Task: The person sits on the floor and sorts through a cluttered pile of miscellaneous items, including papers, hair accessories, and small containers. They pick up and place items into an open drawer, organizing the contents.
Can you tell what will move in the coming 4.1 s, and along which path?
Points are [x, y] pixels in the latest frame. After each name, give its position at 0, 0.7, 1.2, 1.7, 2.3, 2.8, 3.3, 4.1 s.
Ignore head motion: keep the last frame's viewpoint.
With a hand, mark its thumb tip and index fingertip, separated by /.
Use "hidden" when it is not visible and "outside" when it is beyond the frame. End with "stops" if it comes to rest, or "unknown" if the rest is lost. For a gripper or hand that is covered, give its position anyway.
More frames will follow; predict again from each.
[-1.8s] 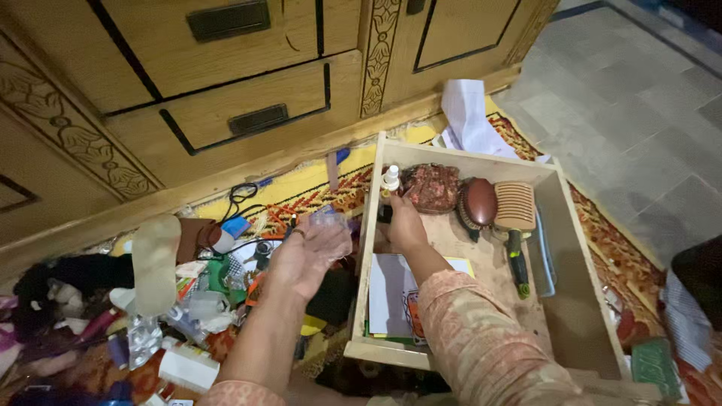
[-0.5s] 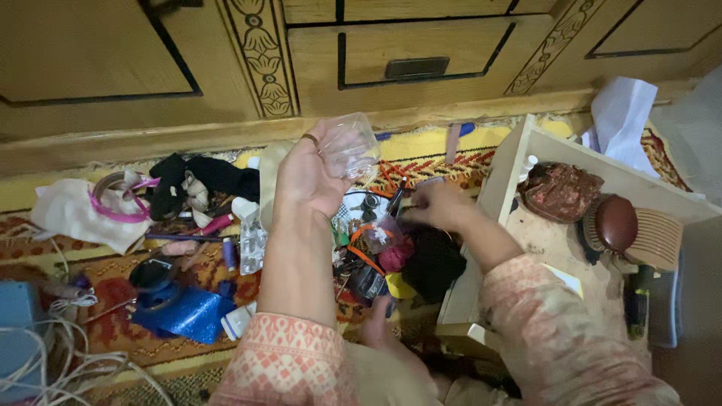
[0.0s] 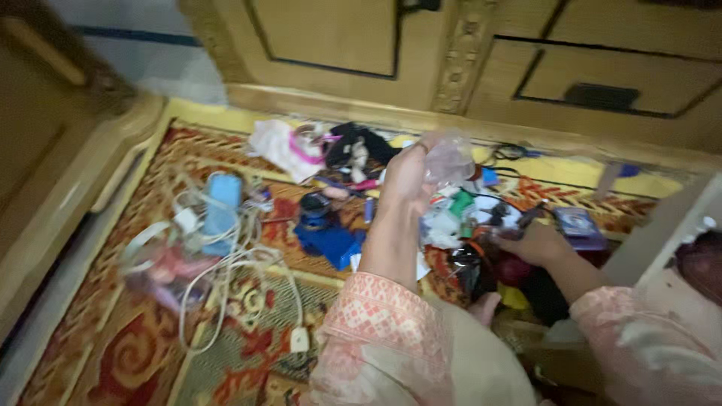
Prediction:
clear plastic container: [449, 158] [304, 263] [298, 233] [294, 244] stops
slim blue and clear packet: hidden hidden hidden hidden [424, 226] [416, 211] [465, 204] [428, 211]
folded white carton: [407, 254] [407, 254] [407, 254] [407, 254] [407, 254] [409, 253] [422, 190] [379, 218]
left hand: [430, 143]/[443, 139] [289, 254]/[297, 247] [286, 229]/[285, 227] [383, 192]/[377, 179] [410, 247]/[411, 225] [393, 242]/[390, 226] [403, 190]/[398, 178] [375, 206]/[368, 205]
right hand: [499, 245]/[523, 239] [323, 252]/[329, 252] [308, 250]/[304, 244] [429, 211]/[430, 199] [434, 251]/[439, 212] [429, 236]/[440, 224] [490, 211]/[483, 211] [427, 229]/[439, 231]

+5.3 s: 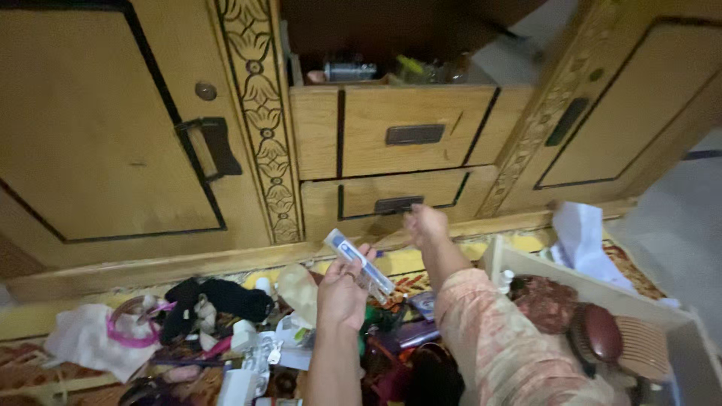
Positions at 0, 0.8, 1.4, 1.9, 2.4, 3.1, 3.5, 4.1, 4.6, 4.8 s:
slim blue and clear packet: [359, 262] [359, 258] [361, 257] [362, 252] [385, 191] [366, 186] hidden hidden hidden hidden
lower wooden cabinet drawer: [398, 204] [403, 225] [414, 245] [408, 242] [408, 242] [408, 242] [413, 238] [401, 205] [400, 201] [400, 199]
left hand: [358, 261]/[355, 248] [358, 256]/[354, 243] [357, 254]/[356, 243] [362, 253]/[360, 241] [366, 253]/[357, 235] [359, 259]/[345, 237] [369, 267]/[342, 233] [364, 267]/[337, 232] [258, 299]/[234, 265] [233, 320]/[204, 291]
right hand: [413, 203]/[414, 208] [415, 221]/[415, 224] [424, 239]/[422, 244] [374, 279]/[374, 268] [400, 209]/[412, 214] [372, 200]/[377, 202] [377, 272]/[384, 230] [369, 239]/[371, 194] [364, 241]/[365, 197] [296, 279]/[289, 243]

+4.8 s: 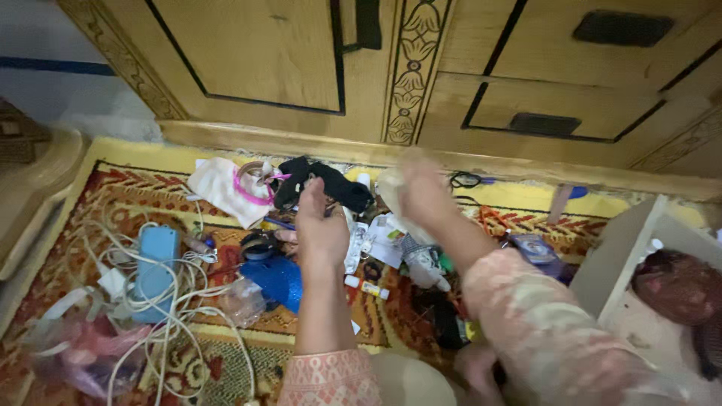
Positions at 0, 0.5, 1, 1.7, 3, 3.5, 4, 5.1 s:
black sock: [344, 189] [352, 151] [271, 174] stops
small white dropper bottle: [363, 180] [363, 180] [367, 192] [372, 195] [671, 291] [661, 278] [647, 277] [643, 273]
white plug adapter: [340, 227] [340, 227] [340, 227] [352, 232] [612, 293] [636, 305] [632, 303] [608, 306]
left hand: [340, 210]/[319, 177] [316, 221]/[306, 206] [311, 220]/[308, 210] [361, 249]/[344, 223] [624, 298]/[610, 281] [642, 307]/[634, 293] [635, 300]/[631, 296] [618, 347]/[616, 296]
right hand: [401, 190]/[403, 151] [371, 147]/[371, 139] [372, 232]/[367, 209] [378, 213]/[386, 200] [709, 300]/[721, 290] [690, 284]/[700, 275] [677, 284]/[688, 263] [604, 319]/[620, 304]

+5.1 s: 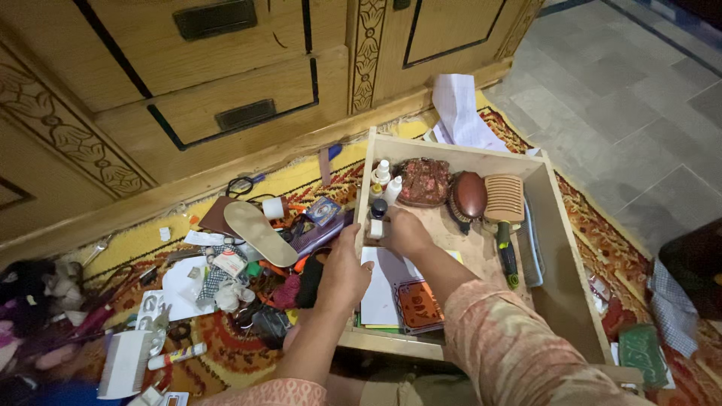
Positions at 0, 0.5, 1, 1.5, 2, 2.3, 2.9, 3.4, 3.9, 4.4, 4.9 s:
beige shoe insole: [259, 232] [259, 232] [247, 216] [333, 156] [314, 166] stops
brown leather wallet: [219, 214] [219, 214] [219, 214] [219, 214] [209, 216] [212, 214] [257, 244] [456, 161] [472, 145] [464, 147] [463, 146]
patterned brown pouch: [423, 182] [423, 182] [423, 182] [423, 182] [423, 182] [423, 182] [423, 182] [417, 177] [426, 182] [435, 190] [433, 193]
left hand: [371, 264]/[354, 225] [364, 264]/[349, 225] [198, 286]/[181, 265] [150, 272]/[122, 259] [154, 270]/[128, 252] [164, 264]/[135, 247] [248, 254]/[244, 230] [429, 201]/[433, 193] [420, 172]/[420, 158] [427, 191]/[423, 170] [423, 173]/[422, 166]
right hand: [376, 240]/[382, 221] [372, 229]/[383, 207] [269, 248]/[268, 229] [277, 185]/[315, 147] [219, 242]/[221, 205] [231, 209]/[233, 201] [281, 248]/[273, 220] [480, 168]/[485, 152] [490, 155]/[496, 141] [481, 156]/[482, 142] [483, 157]/[484, 144]

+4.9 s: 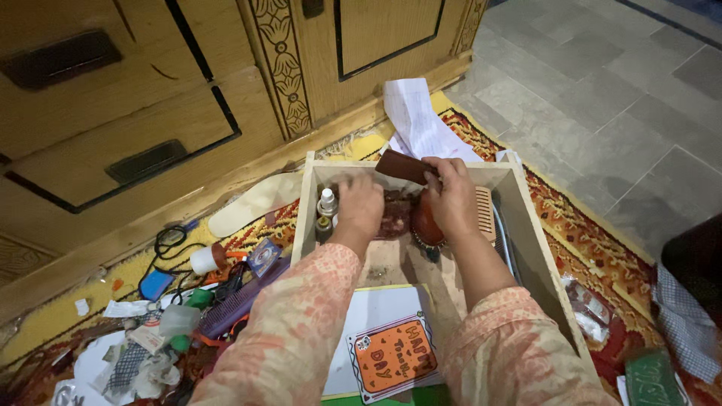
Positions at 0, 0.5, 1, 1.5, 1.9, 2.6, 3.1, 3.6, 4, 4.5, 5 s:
brown leather wallet: [405, 167] [396, 181] hidden hidden hidden hidden hidden hidden hidden hidden hidden
patterned brown pouch: [391, 214] [398, 211] [370, 210] stops
small checkered cloth: outside outside outside outside outside outside outside outside outside outside [80, 367]
white paper sheet: [98, 365] [98, 365] [98, 365] [98, 365] [98, 365] [98, 365] [154, 277] hidden hidden hidden hidden
left hand: [374, 197]/[374, 188] [376, 201]/[378, 192] [307, 270]/[294, 228] outside [82, 360]/[64, 348] outside/[23, 392] outside/[6, 396] outside outside outside/[26, 387] outside
right hand: [428, 177]/[427, 161] [423, 191]/[419, 177] [382, 218]/[386, 199] [267, 371]/[258, 344] [213, 333]/[206, 308] [173, 300]/[162, 287] [179, 279]/[185, 261] [115, 312]/[108, 308] [110, 351]/[97, 340] [146, 314]/[156, 308] [165, 338]/[154, 319]

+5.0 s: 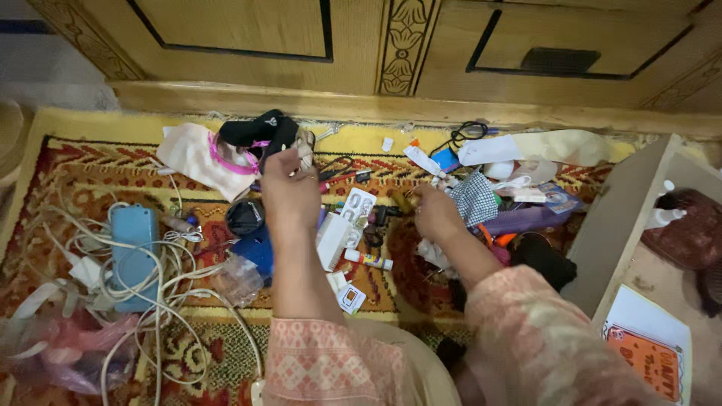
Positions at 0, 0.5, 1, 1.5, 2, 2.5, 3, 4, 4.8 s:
small checkered cloth: [474, 200] [424, 209] [475, 226] [377, 133] stops
purple comb: [528, 217] [528, 217] [516, 221] [505, 224] [506, 161] outside outside outside outside
small shiny metallic clip: [303, 156] [333, 163] [361, 169] [355, 170] [370, 164] [616, 243] outside hidden [431, 183]
black cloth bundle: [544, 262] [544, 262] [544, 262] [544, 262] [544, 262] [544, 262] [544, 262] hidden [583, 151]
left hand: [311, 169]/[295, 153] [395, 220]/[398, 203] [368, 186]/[357, 171] [367, 184]/[358, 175] [379, 173]/[369, 171] [618, 264]/[613, 259] outside [614, 249]/[619, 244] [439, 196]/[445, 186]
right hand: [418, 208]/[418, 186] [412, 187]/[419, 170] [478, 239]/[492, 228] [510, 204]/[504, 189] [528, 185]/[530, 168] outside outside outside [555, 195]/[587, 180]

